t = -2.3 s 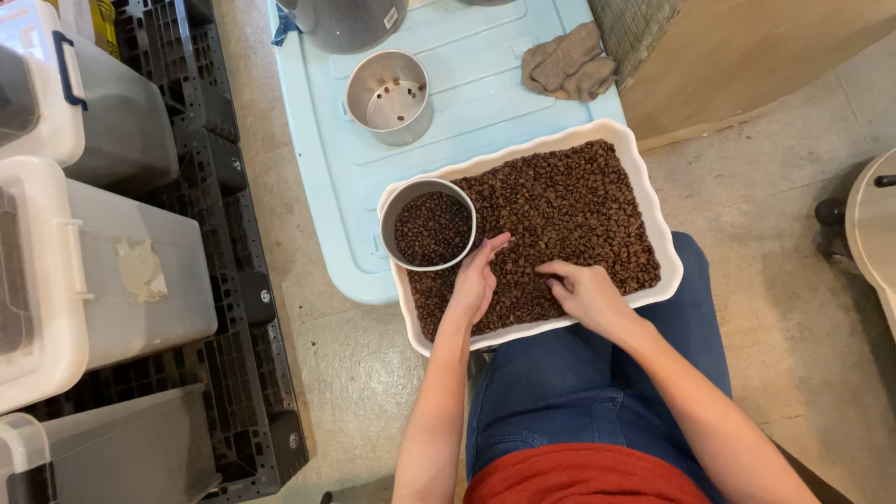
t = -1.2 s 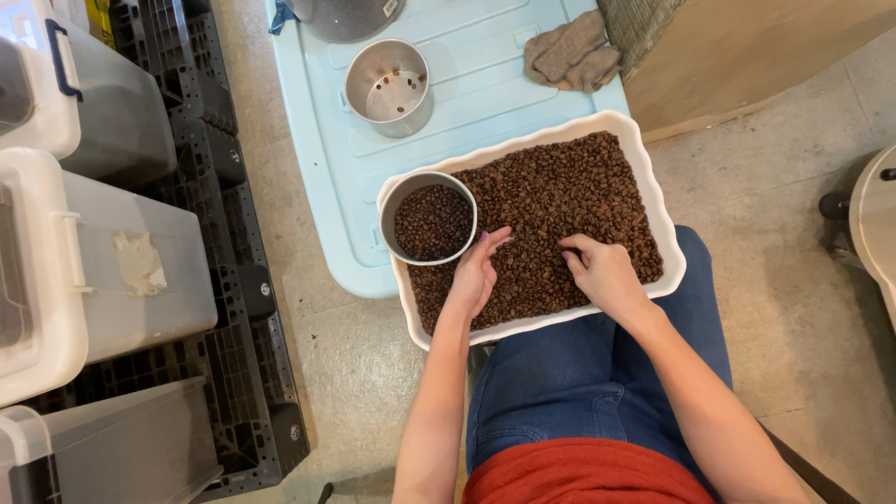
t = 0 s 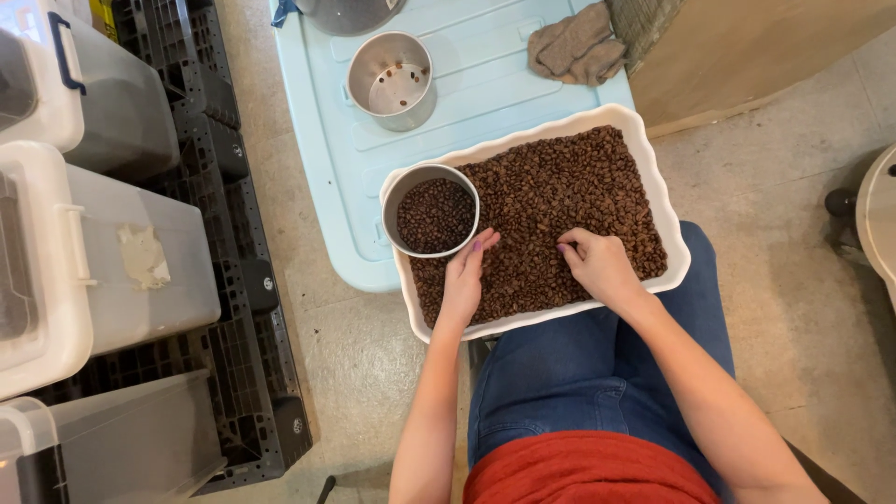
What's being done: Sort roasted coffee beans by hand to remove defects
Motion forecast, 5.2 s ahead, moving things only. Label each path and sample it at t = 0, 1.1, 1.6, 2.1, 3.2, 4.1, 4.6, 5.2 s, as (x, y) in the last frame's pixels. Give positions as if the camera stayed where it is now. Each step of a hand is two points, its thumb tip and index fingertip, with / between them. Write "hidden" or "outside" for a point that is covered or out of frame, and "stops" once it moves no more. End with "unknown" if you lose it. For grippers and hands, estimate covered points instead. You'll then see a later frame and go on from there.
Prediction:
left hand: (478, 241)/(491, 229) (488, 244)/(483, 248) (508, 228)/(499, 241) (498, 243)/(511, 235) (497, 243)/(509, 240) stops
right hand: (568, 249)/(561, 245) (543, 286)/(533, 268) (563, 229)/(551, 215) (561, 246)/(551, 236) (547, 256)/(536, 245) (523, 267)/(511, 261) (515, 268)/(508, 262) (548, 239)/(541, 238)

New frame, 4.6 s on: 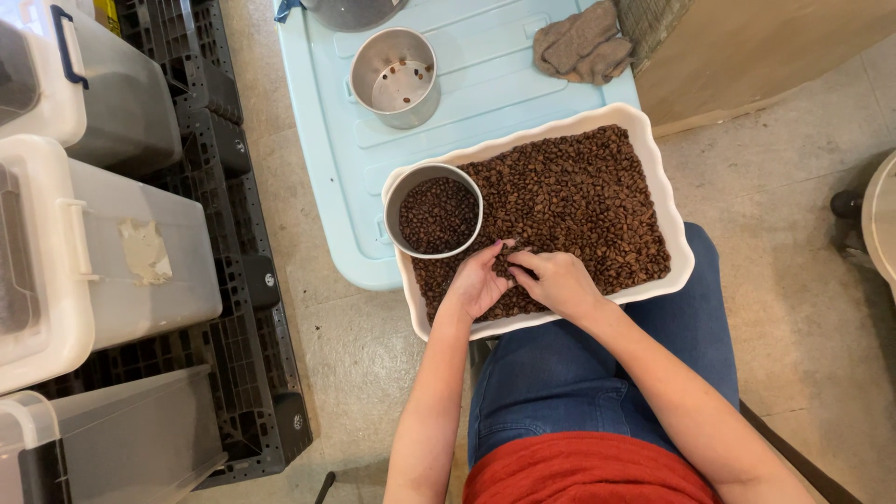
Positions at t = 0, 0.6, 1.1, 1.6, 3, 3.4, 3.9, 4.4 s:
right hand: (517, 268)/(510, 261) (550, 239)/(544, 237) (535, 260)/(521, 255) (526, 254)/(521, 252) (568, 248)/(552, 258) (550, 257)/(535, 252) (534, 257)/(530, 256) (543, 244)/(540, 246)

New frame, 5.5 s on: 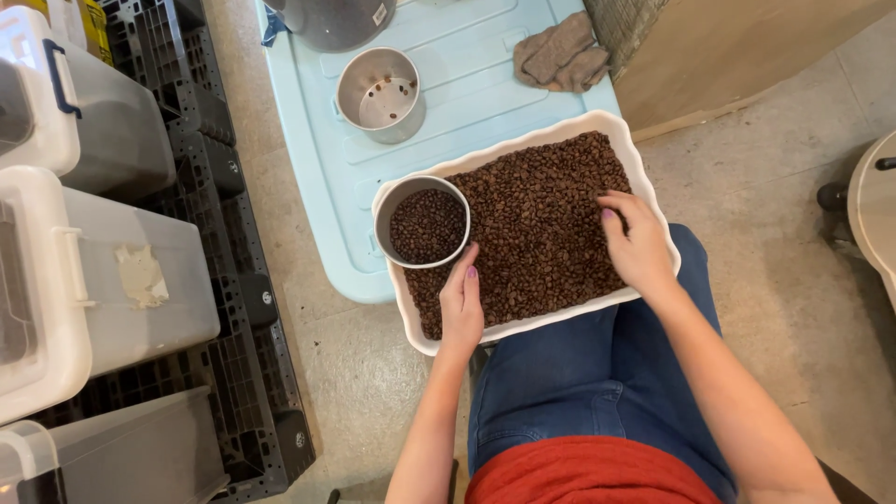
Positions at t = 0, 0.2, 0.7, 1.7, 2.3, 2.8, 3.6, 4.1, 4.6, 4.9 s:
left hand: (469, 268)/(476, 244) (470, 272)/(466, 252) (493, 217)/(487, 221) (495, 213)/(485, 232) (487, 227)/(486, 237) (489, 227)/(489, 236) (489, 229)/(486, 238) (491, 232)/(491, 238) stops
right hand: (607, 212)/(598, 199) (621, 218)/(618, 198) (561, 201)/(561, 199) (560, 231)/(553, 213) (548, 245)/(538, 240) (540, 249)/(536, 249) (529, 249)/(520, 241) (527, 245)/(521, 241) (528, 251)/(519, 244) (529, 240)/(525, 243)

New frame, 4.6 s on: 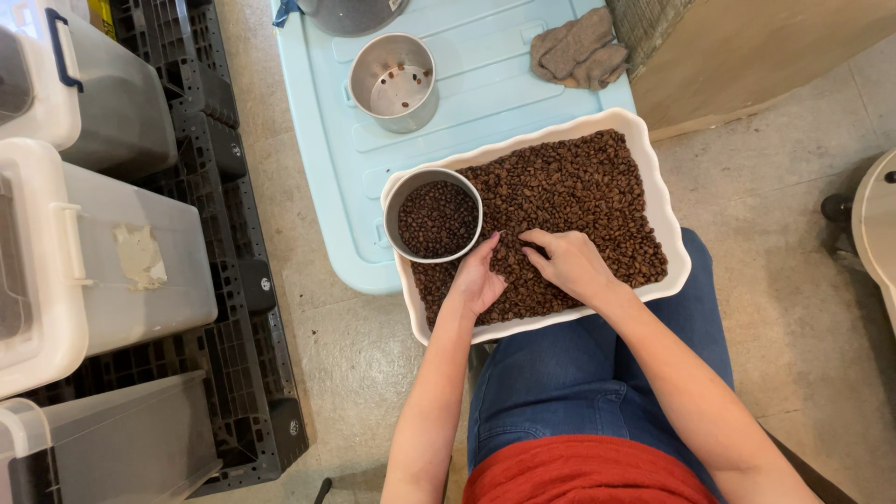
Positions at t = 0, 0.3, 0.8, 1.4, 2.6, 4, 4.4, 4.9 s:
right hand: (534, 249)/(526, 241) (536, 238)/(531, 241) (560, 240)/(548, 256) (522, 260)/(509, 252) (571, 237)/(560, 229) (571, 215)/(566, 206) (594, 204)/(579, 213) (573, 228)/(560, 221)

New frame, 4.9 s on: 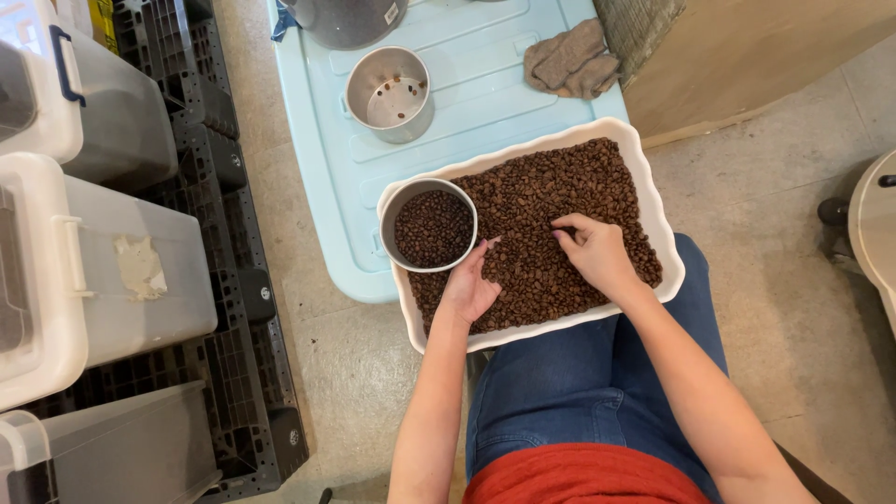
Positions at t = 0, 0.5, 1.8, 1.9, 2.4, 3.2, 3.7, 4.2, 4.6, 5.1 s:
left hand: (486, 240)/(501, 237) (486, 239)/(499, 235) (473, 250)/(488, 244) (472, 256)/(486, 246) (517, 299)/(474, 253) (483, 233)/(476, 243) (480, 239)/(489, 239) (479, 238)/(494, 234) stops
right hand: (567, 236)/(554, 229) (562, 237)/(558, 231) (410, 264)/(391, 262) (408, 268)/(387, 242) (556, 320)/(572, 262) (541, 262)/(548, 222) (563, 247)/(559, 235) (524, 256)/(514, 250) (535, 244)/(519, 246) (509, 244)/(501, 234)

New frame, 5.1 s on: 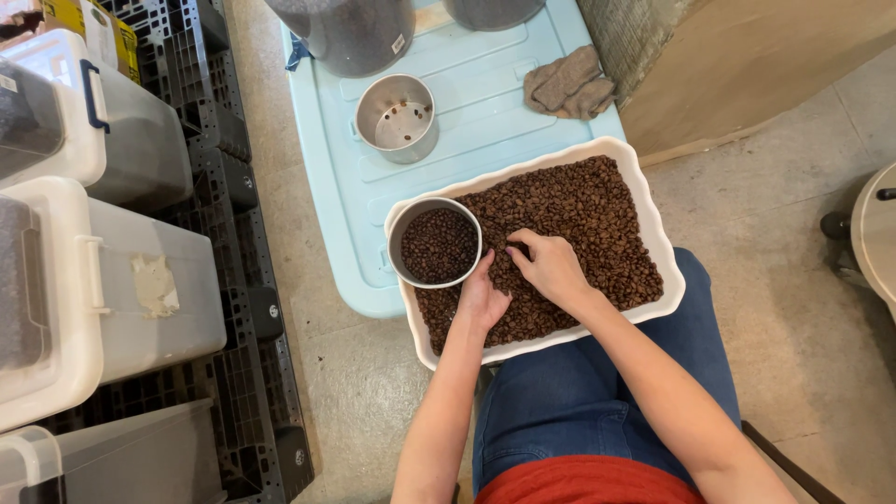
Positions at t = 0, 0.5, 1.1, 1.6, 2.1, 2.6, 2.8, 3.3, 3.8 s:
right hand: (517, 250)/(509, 241) (562, 237)/(549, 236) (562, 263)/(551, 261) (567, 261)/(562, 261) (552, 269)/(541, 248) (571, 280)/(562, 267) (595, 278)/(589, 266) (601, 265)/(596, 258) (584, 258)/(578, 251)

